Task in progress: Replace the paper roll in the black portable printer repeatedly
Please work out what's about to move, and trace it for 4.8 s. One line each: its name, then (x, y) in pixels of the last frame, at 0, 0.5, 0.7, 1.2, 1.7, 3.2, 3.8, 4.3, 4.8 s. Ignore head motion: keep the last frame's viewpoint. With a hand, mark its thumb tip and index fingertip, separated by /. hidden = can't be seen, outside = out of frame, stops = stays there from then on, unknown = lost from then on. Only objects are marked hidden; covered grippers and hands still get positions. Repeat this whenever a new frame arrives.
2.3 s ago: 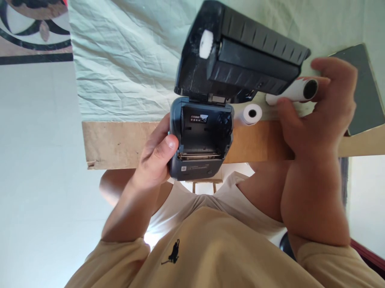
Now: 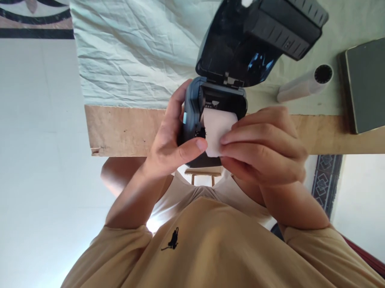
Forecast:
black portable printer: (214, 116) (218, 118) (219, 120) (222, 123) (219, 122) (222, 120) (220, 125) stops
white paper roll with narrow core: (220, 128) (220, 130) (218, 148) (220, 156) (219, 153) (230, 131) (308, 98) (351, 81) (359, 73)
left hand: (218, 123)/(207, 63) (208, 160)/(205, 87) (201, 163)/(200, 97) (197, 137)/(208, 99) (176, 105)/(209, 101) (199, 135)/(213, 106) (198, 140)/(213, 105) (213, 111)/(219, 70) (192, 150)/(214, 109)
right hand: (221, 145)/(222, 151) (271, 128)/(274, 107) (320, 112)/(306, 97) (229, 147)/(237, 87) (230, 143)/(236, 85) (241, 115)/(245, 120) unknown

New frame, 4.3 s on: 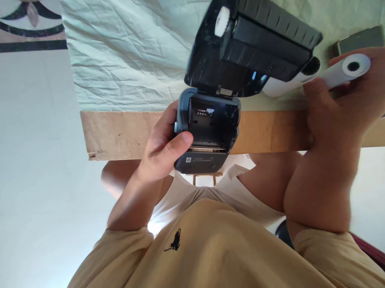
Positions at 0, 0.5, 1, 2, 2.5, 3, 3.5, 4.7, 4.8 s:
thin paper roll with wide black core: (292, 80) (292, 80) (283, 94) (273, 96) (278, 93) (283, 96) (231, 137) (209, 121) (209, 121)
white paper roll with narrow core: (340, 72) (343, 63) stops
left hand: (194, 111)/(203, 69) (181, 151)/(201, 108) (179, 150)/(196, 106) (189, 137)/(204, 109) (185, 119)/(200, 66) (189, 135)/(201, 106) (179, 144)/(198, 112) (183, 149)/(199, 113) (183, 147)/(199, 109)
right hand: (296, 87)/(322, 68) (312, 87)/(360, 39) (258, 101)/(278, 87) (260, 110)/(272, 74) (263, 108)/(284, 65) (267, 107)/(279, 76) (230, 139)/(217, 113) (218, 128)/(217, 128) (219, 128)/(219, 125)

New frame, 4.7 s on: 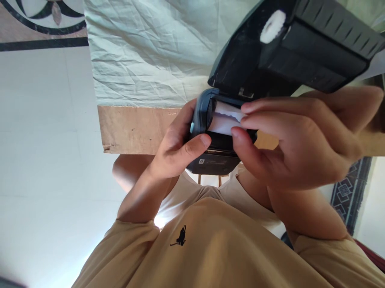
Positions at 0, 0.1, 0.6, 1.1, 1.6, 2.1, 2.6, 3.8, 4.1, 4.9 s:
black portable printer: (221, 126) (221, 126) (221, 127) (221, 120) (222, 121) (222, 121) hidden (224, 124) (228, 119) (222, 118)
thin paper roll with wide black core: (227, 118) (227, 118) (222, 123) (226, 128) (223, 126) (226, 132) hidden (223, 154) (230, 153) (218, 150)
left hand: (198, 146)/(216, 110) (198, 145)/(216, 106) (199, 146)/(217, 110) (197, 121)/(215, 84) (224, 144)/(215, 88) (216, 155)/(191, 63) unknown
right hand: (236, 127)/(236, 127) (236, 126)/(239, 124) (225, 134)/(224, 129) (231, 143)/(225, 144) (218, 152)/(221, 151) unknown

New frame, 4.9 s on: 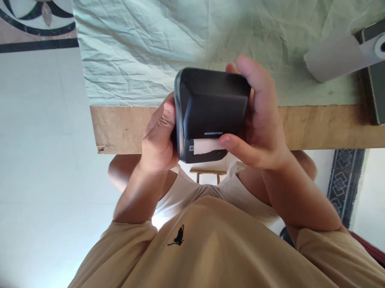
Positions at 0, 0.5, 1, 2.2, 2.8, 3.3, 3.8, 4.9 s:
black portable printer: (212, 114) (218, 113) (216, 121) stops
thin paper roll with wide black core: (208, 146) (213, 127) (218, 133) (317, 87) (274, 90) stops
white paper roll with narrow core: hidden hidden hidden hidden hidden (363, 50) (331, 80) (330, 77)
left hand: (152, 98)/(185, 112) (177, 113)/(209, 96) (189, 125)/(217, 105) (198, 125)/(210, 99) (191, 126)/(209, 100) (186, 134)/(208, 99) (178, 137)/(204, 100) (193, 129)/(209, 99)

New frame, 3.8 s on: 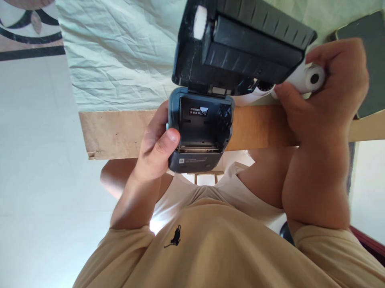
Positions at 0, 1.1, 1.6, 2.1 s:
black portable printer: (201, 125) (201, 125) (200, 123) (188, 122)
white paper roll with narrow core: (302, 81) (304, 76) (260, 96) (202, 122)
left hand: (162, 141)/(190, 103) (174, 133)/(194, 101) (158, 138)/(189, 103) (167, 139)/(190, 105)
right hand: (274, 86)/(293, 67) (289, 93)/(295, 56) unknown

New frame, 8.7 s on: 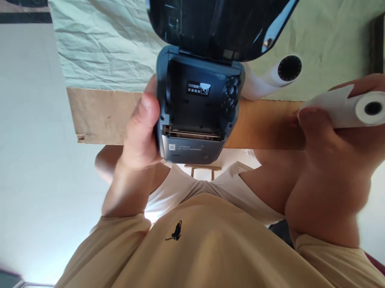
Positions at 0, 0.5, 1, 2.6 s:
thin paper roll with wide black core: (274, 78) (274, 78) (274, 78) (268, 101)
white paper roll with narrow core: hidden (356, 72) (320, 68) (320, 68)
left hand: (160, 75)/(196, 66) (172, 83)/(196, 58) (173, 87)/(193, 69) (137, 92)/(178, 80)

